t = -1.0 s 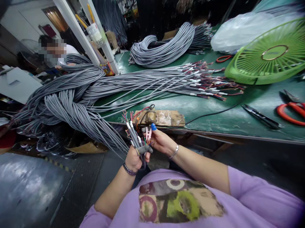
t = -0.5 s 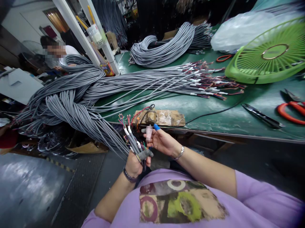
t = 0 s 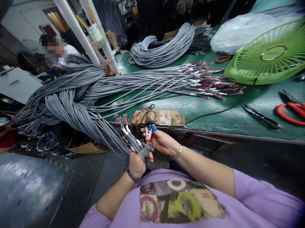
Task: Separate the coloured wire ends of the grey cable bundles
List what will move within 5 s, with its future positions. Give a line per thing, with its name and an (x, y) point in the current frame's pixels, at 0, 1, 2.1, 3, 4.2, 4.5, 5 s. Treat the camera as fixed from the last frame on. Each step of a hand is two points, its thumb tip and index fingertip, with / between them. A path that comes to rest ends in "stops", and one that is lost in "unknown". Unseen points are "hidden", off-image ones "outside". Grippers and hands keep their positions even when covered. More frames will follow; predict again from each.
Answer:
bundle of grey cables with coloured wire ends: (134, 143) (132, 145) (133, 148) (128, 151) (132, 148) (134, 146) (141, 154)
left hand: (149, 146)/(151, 151) (146, 145)/(148, 149) (148, 149)/(150, 156) (146, 153)/(145, 150) (148, 151)/(148, 148) (148, 151)/(149, 147) (155, 163)/(156, 166)
right hand: (149, 125)/(145, 131) (152, 126)/(147, 132) (151, 145)/(153, 146) (153, 130)/(150, 137) (157, 127)/(152, 135) (157, 136)/(155, 139) (146, 156)/(149, 155)

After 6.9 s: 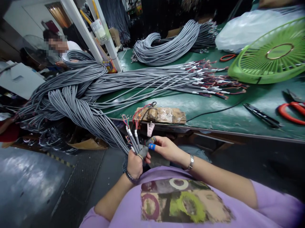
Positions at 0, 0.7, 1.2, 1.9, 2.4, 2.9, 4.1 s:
bundle of grey cables with coloured wire ends: (134, 144) (133, 141) (139, 135) (142, 135) (138, 138) (139, 137) (143, 143)
left hand: (148, 147)/(148, 155) (144, 145)/(144, 151) (149, 144)/(147, 146) (152, 144)/(150, 144) (151, 143)/(151, 153) (151, 140)/(151, 150) (153, 148)/(153, 155)
right hand: (147, 146)/(151, 148) (156, 129)/(155, 136) (154, 123)/(151, 133) unknown

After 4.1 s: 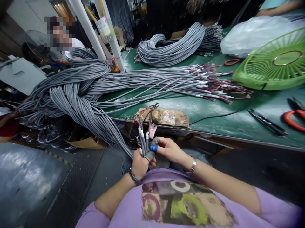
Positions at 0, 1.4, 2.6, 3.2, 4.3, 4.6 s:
bundle of grey cables with coloured wire ends: (144, 144) (137, 139) (144, 145) (140, 143) (140, 143) (138, 142)
left hand: (155, 150)/(154, 157) (152, 142)/(152, 148) (156, 151)/(156, 158) (153, 149)/(153, 154) (153, 148)/(154, 156) (152, 147)/(151, 154)
right hand: (151, 147)/(154, 149) (156, 124)/(151, 133) (153, 147)/(156, 149) (150, 147)/(153, 147) (152, 144)/(154, 147) (153, 141)/(155, 145)

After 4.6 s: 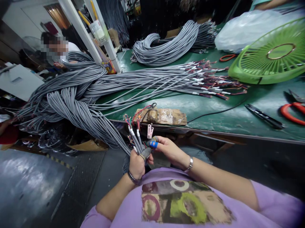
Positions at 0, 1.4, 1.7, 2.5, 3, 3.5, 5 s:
left hand: (151, 147)/(151, 155) (151, 145)/(151, 150) (149, 143)/(150, 150) (151, 141)/(150, 146) (149, 145)/(149, 152) (149, 141)/(150, 147) (150, 147)/(153, 156)
right hand: (151, 142)/(153, 146) (154, 122)/(148, 130) (152, 125)/(150, 132) (151, 125)/(148, 130) (151, 126)/(149, 132) (154, 125)/(152, 132) (153, 145)/(156, 148)

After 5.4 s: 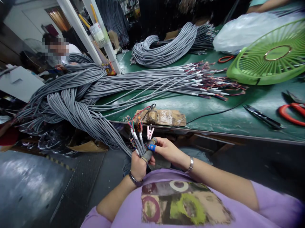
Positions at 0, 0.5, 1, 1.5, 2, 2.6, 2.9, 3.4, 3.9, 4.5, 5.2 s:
bundle of grey cables with coloured wire ends: (139, 145) (134, 140) (136, 139) (134, 143) (134, 139) (134, 145) (141, 146) (132, 145) (135, 141) (137, 139) (134, 144)
left hand: (151, 150)/(152, 157) (149, 144)/(150, 150) (151, 142)/(150, 146) (149, 146)/(149, 151) (148, 142)/(148, 145) (149, 147)/(150, 154) (153, 150)/(153, 158) (147, 146)/(148, 151) (149, 143)/(150, 147) (151, 143)/(152, 148) (149, 146)/(150, 151)
right hand: (149, 146)/(152, 149) (153, 127)/(150, 135) (153, 123)/(148, 131) (152, 126)/(148, 132) (151, 124)/(148, 130) (153, 145)/(153, 146) (151, 149)/(154, 150) (150, 147)/(155, 149) (150, 128)/(150, 135) (152, 125)/(149, 131) (152, 124)/(147, 130)

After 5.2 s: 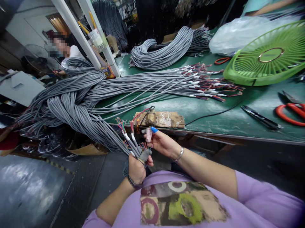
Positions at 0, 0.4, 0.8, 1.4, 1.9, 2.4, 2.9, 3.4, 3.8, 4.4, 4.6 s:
right hand: (151, 126)/(146, 132) (153, 128)/(147, 134) (151, 126)/(146, 133) (151, 127)/(146, 133) (152, 127)/(147, 134) (150, 126)/(147, 133) (150, 128)/(147, 132) (152, 127)/(146, 134) (153, 128)/(147, 134) (148, 148)/(151, 151) (150, 140)/(152, 144)

